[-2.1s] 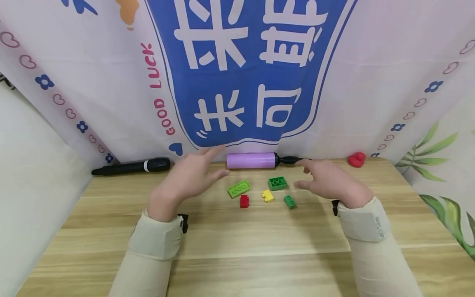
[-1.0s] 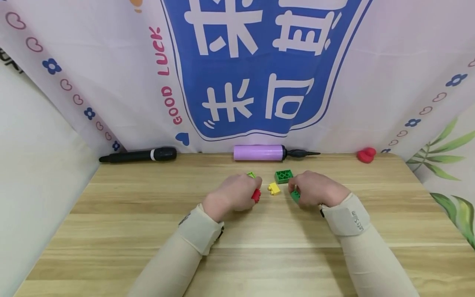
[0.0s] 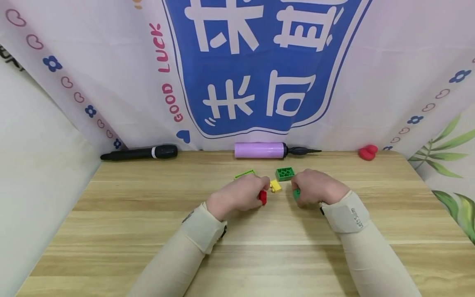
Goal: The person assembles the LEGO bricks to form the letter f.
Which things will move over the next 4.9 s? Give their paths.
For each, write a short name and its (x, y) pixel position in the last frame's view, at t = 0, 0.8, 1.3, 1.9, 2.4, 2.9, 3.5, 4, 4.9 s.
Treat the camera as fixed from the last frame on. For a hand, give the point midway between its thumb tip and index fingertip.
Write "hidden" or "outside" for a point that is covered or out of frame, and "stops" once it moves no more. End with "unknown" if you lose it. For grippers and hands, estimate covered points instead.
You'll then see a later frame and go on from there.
small green LEGO brick: (296, 194) (265, 189) (261, 190) (259, 194) stops
lime green LEGO plate: (245, 174) (245, 174) (245, 174) (245, 174) (245, 174) (245, 174) (245, 174) (246, 177) (261, 170)
left hand: (258, 197) (250, 200) (249, 201) (248, 201) (249, 202) (249, 202) (245, 199) (236, 177) (249, 170)
right hand: (294, 198) (259, 191) (254, 192) (253, 196) (253, 195) (252, 196) (253, 197) (252, 196) (264, 157)

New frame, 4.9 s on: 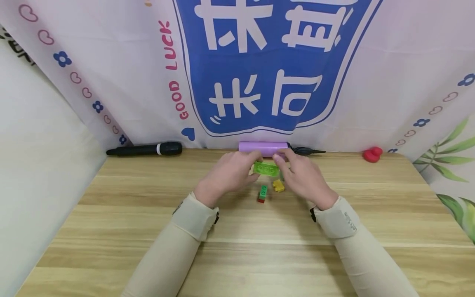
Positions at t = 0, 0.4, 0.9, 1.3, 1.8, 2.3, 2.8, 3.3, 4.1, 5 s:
lime green LEGO plate: (266, 169) (270, 169) (267, 175) (270, 182) (269, 186) (268, 189) stops
left hand: (253, 169) (257, 167) (259, 174) (257, 184) (255, 187) (253, 189) stops
right hand: (268, 156) (266, 164) (261, 181) (266, 186) (263, 190) stops

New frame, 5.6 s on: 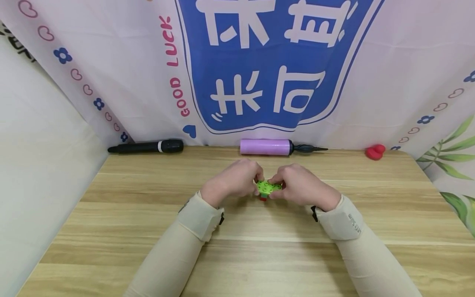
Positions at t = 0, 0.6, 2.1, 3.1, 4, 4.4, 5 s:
small yellow LEGO brick: hidden hidden (281, 185) (268, 175) (262, 181) stops
right hand: (263, 191) (263, 190) (276, 185) (261, 176) (256, 185) (256, 184) (263, 176)

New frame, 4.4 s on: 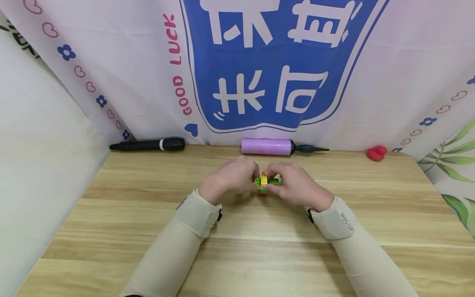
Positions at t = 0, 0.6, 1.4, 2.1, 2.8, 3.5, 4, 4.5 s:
wide green LEGO brick: (286, 178) (286, 178) (290, 162) (271, 172) (270, 177) (271, 177) (272, 177) (268, 169)
right hand: (257, 183) (264, 175) (275, 162) (260, 172) (258, 178) (260, 179) (261, 181) (260, 174)

